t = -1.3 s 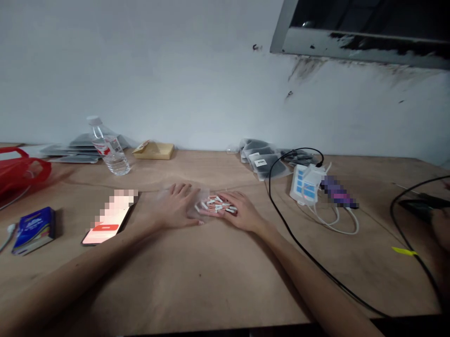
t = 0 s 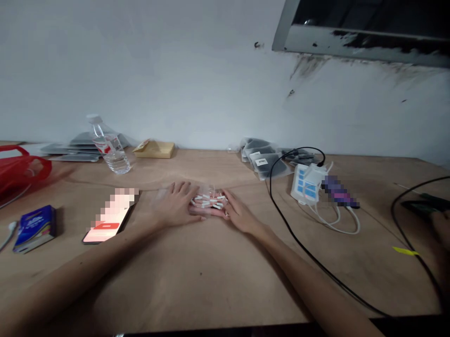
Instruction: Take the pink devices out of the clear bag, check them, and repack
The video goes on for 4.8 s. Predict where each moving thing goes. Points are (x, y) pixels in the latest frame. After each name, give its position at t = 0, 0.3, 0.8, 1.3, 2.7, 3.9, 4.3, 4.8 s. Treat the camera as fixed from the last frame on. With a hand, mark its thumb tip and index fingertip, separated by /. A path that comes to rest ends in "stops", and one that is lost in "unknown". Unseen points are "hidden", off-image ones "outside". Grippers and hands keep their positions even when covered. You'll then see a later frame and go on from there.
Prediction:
pink handles with beaded rope: (208, 204) (201, 208) (201, 206) (195, 207) (187, 205) (185, 198) (187, 202) (187, 202)
right hand: (223, 200)/(217, 191) (214, 205)/(214, 189) (222, 216)/(218, 194) (213, 215)/(212, 195) (219, 206)/(214, 199) (219, 203)/(215, 196) (209, 220)/(209, 192) (210, 217)/(210, 196)

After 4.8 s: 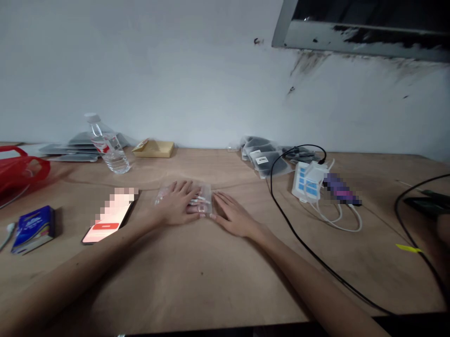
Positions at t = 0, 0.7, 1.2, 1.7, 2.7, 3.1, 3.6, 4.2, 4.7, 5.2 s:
clear plastic bag: (186, 199) (209, 203) (210, 203) (209, 203) (209, 203) (209, 203) (207, 203) (199, 199) (198, 202) (196, 200)
pink handles with beaded rope: (187, 201) (209, 205) (210, 205) (210, 205) (210, 205) (210, 205) (209, 206) (201, 201) stops
left hand: (203, 215)/(201, 190) (196, 199)/(198, 190) (194, 205)/(194, 189) (194, 205)/(193, 192) (194, 205)/(192, 193) (197, 206)/(192, 192) (200, 211)/(196, 193) (198, 198)/(195, 197) (206, 215)/(202, 189) (205, 214)/(201, 188)
right hand: (210, 216)/(210, 195) (223, 200)/(220, 184) (221, 208)/(217, 191) (223, 209)/(220, 193) (223, 209)/(219, 193) (223, 209)/(219, 194) (226, 201)/(225, 185) (223, 204)/(220, 200) (226, 200)/(224, 187) (226, 205)/(221, 196)

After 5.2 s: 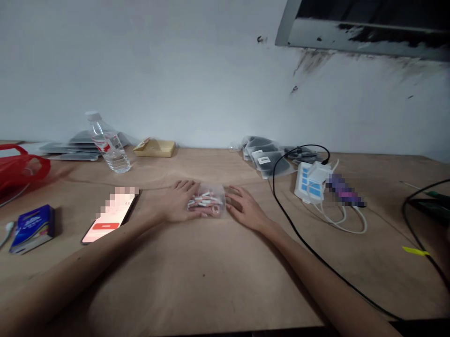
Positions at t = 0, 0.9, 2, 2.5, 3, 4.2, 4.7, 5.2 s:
clear plastic bag: (197, 200) (192, 198) (189, 195) (183, 177) (183, 173) stops
pink handles with beaded rope: (200, 202) (215, 199) (225, 198) (233, 198) (216, 205) (217, 187) (215, 201) (212, 199)
left hand: (206, 214)/(202, 188) (199, 214)/(199, 188) (198, 203)/(199, 187) (184, 189)/(186, 190) (206, 198)/(207, 181) (223, 191)/(219, 194) (226, 202)/(229, 204) (223, 203)/(225, 204)
right hand: (227, 205)/(222, 196) (238, 197)/(235, 195) (228, 210)/(224, 190) (239, 208)/(234, 191) (219, 211)/(215, 190) (241, 172)/(221, 174) (218, 181)/(206, 165) (220, 161)/(200, 180)

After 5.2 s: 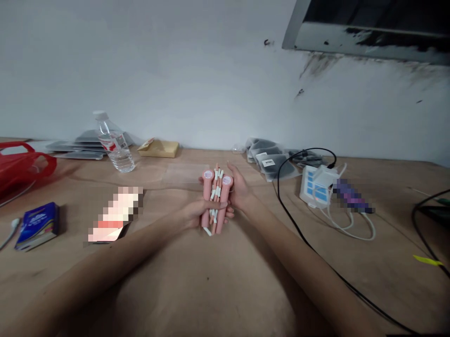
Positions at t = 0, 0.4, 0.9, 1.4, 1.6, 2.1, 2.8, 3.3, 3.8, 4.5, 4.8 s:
clear plastic bag: (187, 173) (187, 173) (187, 173) (187, 173) (187, 173) (187, 173) (187, 173) (187, 173) (187, 173) (181, 184) (183, 190)
pink handles with beaded rope: (217, 200) (218, 206) (219, 206) (219, 207) (219, 207) (216, 184) (215, 203) (212, 205) (217, 207) (218, 210) (224, 212)
left hand: (228, 205)/(230, 206) (229, 212)/(234, 213) (231, 214)/(233, 214) (232, 214)/(236, 215) (232, 214)/(235, 217) (216, 201)/(212, 202) (218, 213)/(209, 196) (210, 211)/(209, 195) (213, 208)/(211, 192) (196, 187)/(191, 171) (200, 203)/(196, 178)
right hand: (225, 162)/(205, 181) (225, 167)/(203, 171) (226, 164)/(202, 172) (228, 164)/(203, 172) (227, 164)/(202, 172) (234, 159)/(216, 164) (227, 204)/(222, 189) (223, 215)/(220, 192) (219, 217)/(214, 197) (220, 224)/(216, 199) (227, 224)/(222, 202)

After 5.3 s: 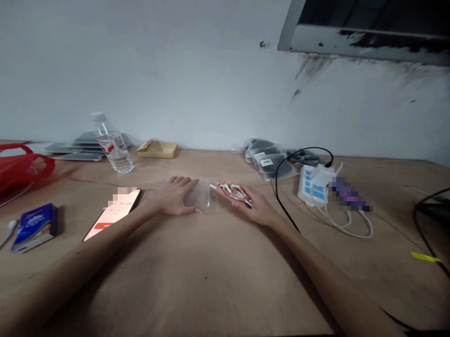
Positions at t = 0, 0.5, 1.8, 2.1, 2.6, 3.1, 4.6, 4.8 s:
clear plastic bag: (186, 196) (190, 202) (195, 203) stops
pink handles with beaded rope: (233, 195) (228, 206) (218, 205) (211, 207) (211, 206) (208, 206) (198, 202) (197, 203)
left hand: (200, 211)/(201, 182) (206, 221)/(209, 188) (212, 221)/(210, 191) (211, 222)/(209, 192) (210, 220)/(209, 191) (207, 221)/(207, 190) (211, 214)/(207, 182) (211, 217)/(209, 184)
right hand: (233, 202)/(230, 187) (228, 215)/(225, 195) (237, 194)/(232, 181) (224, 205)/(222, 187) (225, 209)/(220, 191) (228, 216)/(224, 190) (230, 199)/(226, 187) (223, 210)/(218, 191)

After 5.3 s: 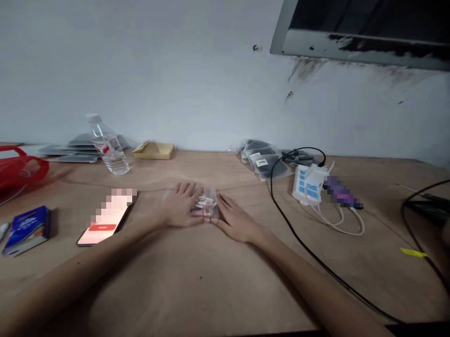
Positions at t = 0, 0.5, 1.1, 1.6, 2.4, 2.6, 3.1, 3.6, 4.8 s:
clear plastic bag: (191, 205) (198, 208) (208, 204) (209, 204) (209, 204) (209, 204) (206, 205) (191, 201) (196, 207)
pink handles with beaded rope: (194, 206) (199, 207) (210, 206) (211, 205) (211, 205) (211, 205) (207, 205) (194, 202) (198, 208)
left hand: (209, 220)/(206, 192) (194, 196)/(193, 194) (194, 205)/(195, 194) (194, 206)/(193, 193) (196, 207)/(193, 193) (197, 207)/(193, 194) (191, 198)/(194, 200) (198, 204)/(194, 187) (208, 221)/(202, 193)
right hand: (210, 221)/(211, 195) (224, 203)/(222, 190) (223, 210)/(220, 190) (224, 210)/(221, 192) (224, 210)/(220, 194) (224, 210)/(220, 194) (228, 198)/(230, 186) (219, 218)/(214, 212) (221, 208)/(215, 205)

